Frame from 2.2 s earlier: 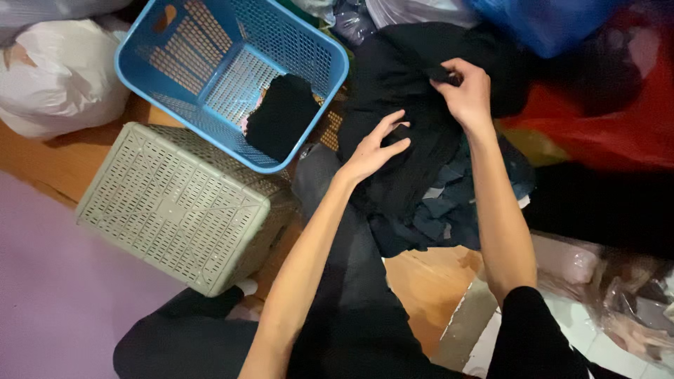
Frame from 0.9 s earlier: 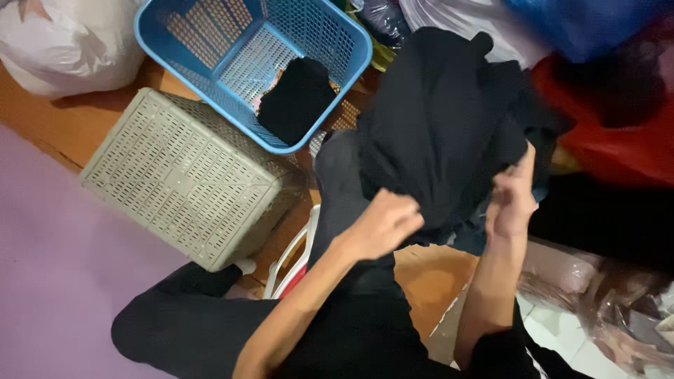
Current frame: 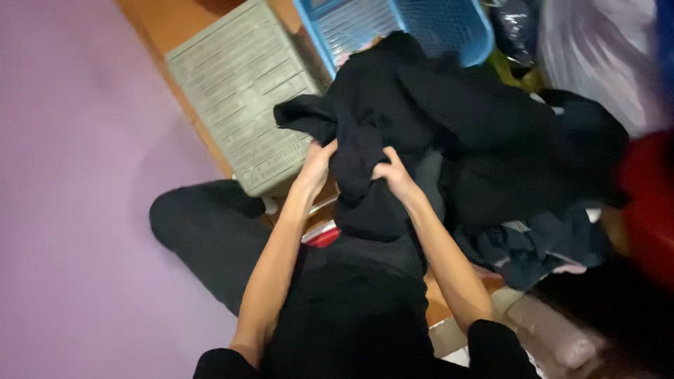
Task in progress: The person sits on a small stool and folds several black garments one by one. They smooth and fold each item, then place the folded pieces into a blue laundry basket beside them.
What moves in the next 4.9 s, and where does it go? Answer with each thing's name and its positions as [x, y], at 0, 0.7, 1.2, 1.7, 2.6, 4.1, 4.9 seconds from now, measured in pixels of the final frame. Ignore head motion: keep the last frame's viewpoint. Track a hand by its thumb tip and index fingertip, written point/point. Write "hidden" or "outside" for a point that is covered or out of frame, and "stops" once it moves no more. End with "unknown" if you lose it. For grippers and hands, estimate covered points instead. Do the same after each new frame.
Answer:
black buttoned shorts: [356, 153] [297, 191] [286, 188] [275, 185] [287, 183] [444, 118] [437, 109]
large black garment: [463, 105] [343, 121] [330, 124] [333, 123] [350, 117] [598, 187] [611, 193]
left hand: [339, 137]/[340, 123] [242, 184]/[265, 164] [258, 190]/[272, 177] [225, 189]/[242, 176] [328, 191]/[279, 159] [463, 171]/[463, 149] [454, 158]/[446, 136]
right hand: [374, 167]/[369, 150] [329, 174]/[331, 167] [315, 181]/[310, 170] [353, 146]/[348, 137] [356, 145]/[358, 139] outside outside

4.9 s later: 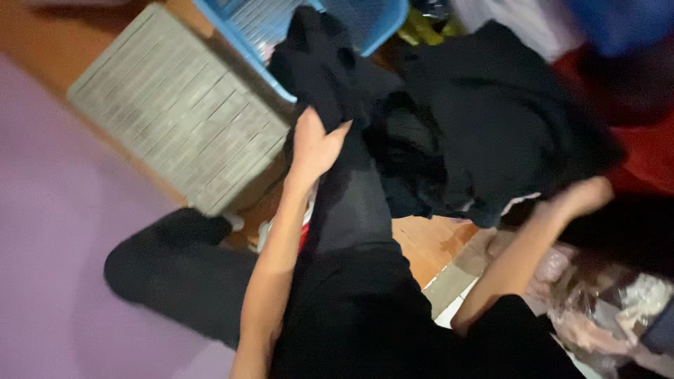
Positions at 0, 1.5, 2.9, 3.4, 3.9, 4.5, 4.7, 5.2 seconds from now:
black buttoned shorts: [321, 74] [232, 160] [265, 170] [249, 178] [264, 190] [237, 187] [246, 176] [271, 177]
large black garment: [505, 121] [520, 85] stops
left hand: [348, 120]/[336, 100] [227, 170]/[230, 169] [239, 180]/[226, 177] [194, 188]/[190, 177] [260, 197]/[221, 174] [195, 185]/[184, 172] [237, 180]/[231, 168] [264, 192]/[247, 173]
right hand: [590, 158]/[589, 158] [279, 141]/[285, 117] [306, 142]/[295, 132] [299, 153]/[279, 119] [270, 170]/[258, 155] [268, 200]/[269, 192] [250, 200]/[240, 157] [260, 154]/[269, 146]

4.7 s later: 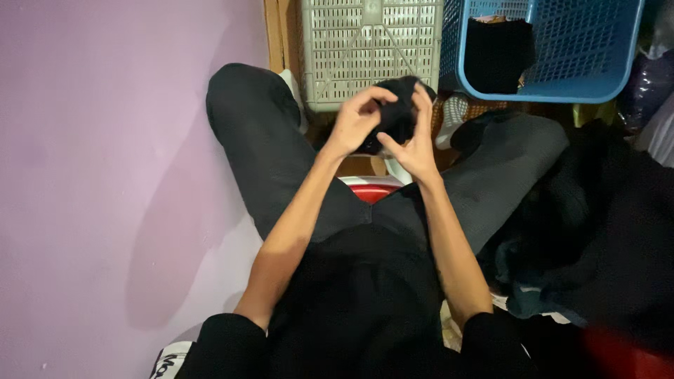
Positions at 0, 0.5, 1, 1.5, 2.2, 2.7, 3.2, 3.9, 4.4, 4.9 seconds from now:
black buttoned shorts: [396, 116] [406, 133] [377, 133] [373, 129] [378, 93] [384, 76] [381, 43] [384, 32] [384, 23] [382, 24]
left hand: [382, 113]/[392, 99] [383, 141]/[383, 115] [339, 118]/[329, 101] [330, 130]/[313, 113] [327, 78]/[315, 52] [325, 39]/[318, 31] outside [369, 25]/outside [379, 48]/[373, 5] [341, 39]/[341, 38]
right hand: [380, 136]/[410, 97] [425, 108]/[439, 108] [428, 141]/[430, 124] [428, 131]/[437, 110] [438, 115]/[459, 101] [450, 62]/[469, 51] outside [388, 18]/outside [383, 47]/[399, 5] [380, 84]/[392, 61]

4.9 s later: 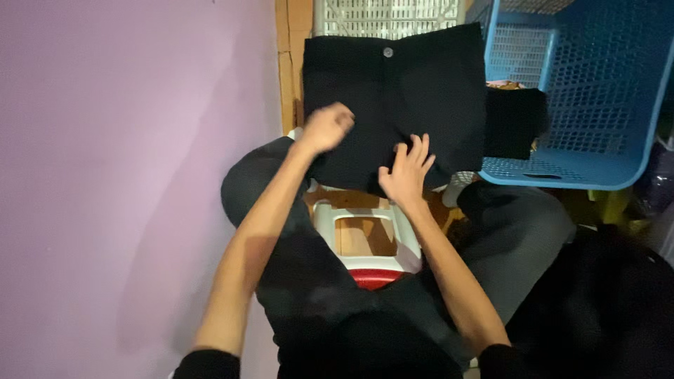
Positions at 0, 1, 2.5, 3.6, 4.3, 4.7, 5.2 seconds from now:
black buttoned shorts: [392, 107] [413, 101] [431, 115] [380, 118] [376, 102] [379, 113] [377, 124]
left hand: [348, 121]/[348, 116] [353, 65]/[346, 76] [447, 118]/[447, 95] [351, 106]/[342, 87] [420, 90]/[411, 89] [406, 146]/[423, 119] [343, 215]/[354, 166]
right hand: [386, 171]/[400, 149] [340, 158]/[330, 127] [476, 162]/[481, 149] [411, 173]/[429, 161] [408, 172]/[418, 173] [416, 181]/[427, 188] [403, 203]/[403, 169]

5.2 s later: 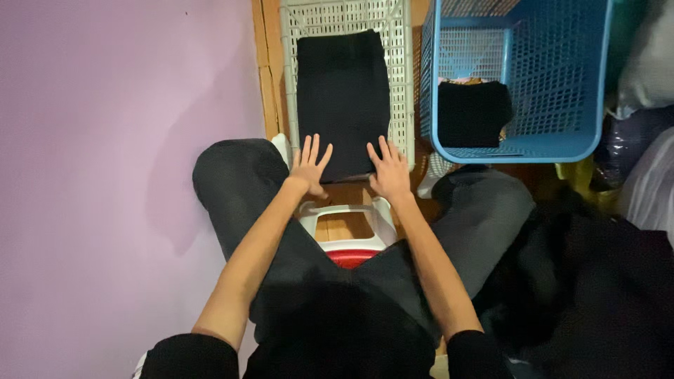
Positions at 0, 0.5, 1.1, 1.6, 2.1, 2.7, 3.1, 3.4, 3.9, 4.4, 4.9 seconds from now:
black buttoned shorts: [342, 103] [345, 111] [341, 116] [338, 118] [337, 118] [341, 122] [337, 117] [337, 121] [332, 121] [339, 120] [334, 104]
left hand: [322, 193]/[327, 145] [315, 181]/[329, 160] [315, 177]/[327, 161] [330, 167]/[320, 140] [306, 148]/[313, 141] [332, 192]/[333, 180] [324, 162]/[320, 156] [330, 168]/[328, 161] [325, 173]/[326, 160] [327, 160]/[323, 150] [302, 121]/[294, 106]
right hand: [375, 174]/[370, 142] [386, 172]/[378, 157] [378, 190]/[370, 159] [368, 176]/[366, 160] [371, 171]/[366, 161] [374, 170]/[368, 164] [374, 170]/[370, 161] [357, 183]/[357, 171] [342, 169]/[347, 168] [374, 195]/[374, 152] [381, 135]/[387, 123]

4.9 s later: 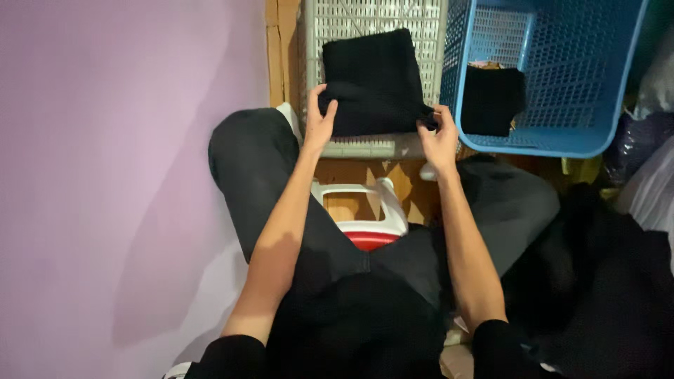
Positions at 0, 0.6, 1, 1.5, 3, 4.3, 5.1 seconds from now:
black buttoned shorts: [373, 86] [370, 60] [375, 92] [381, 94] [372, 91] [374, 104] [380, 112]
left hand: [335, 103]/[328, 85] [333, 62]/[320, 44] [336, 76]/[330, 58] [345, 91]/[343, 78] [367, 122]/[355, 86] [345, 113]/[340, 105] [340, 128]/[336, 112]
right hand: [420, 124]/[428, 112] [420, 55]/[419, 33] [417, 93]/[426, 79] [427, 91]/[445, 73] [382, 115]/[393, 82] [413, 105]/[435, 76] [411, 128]/[441, 115]

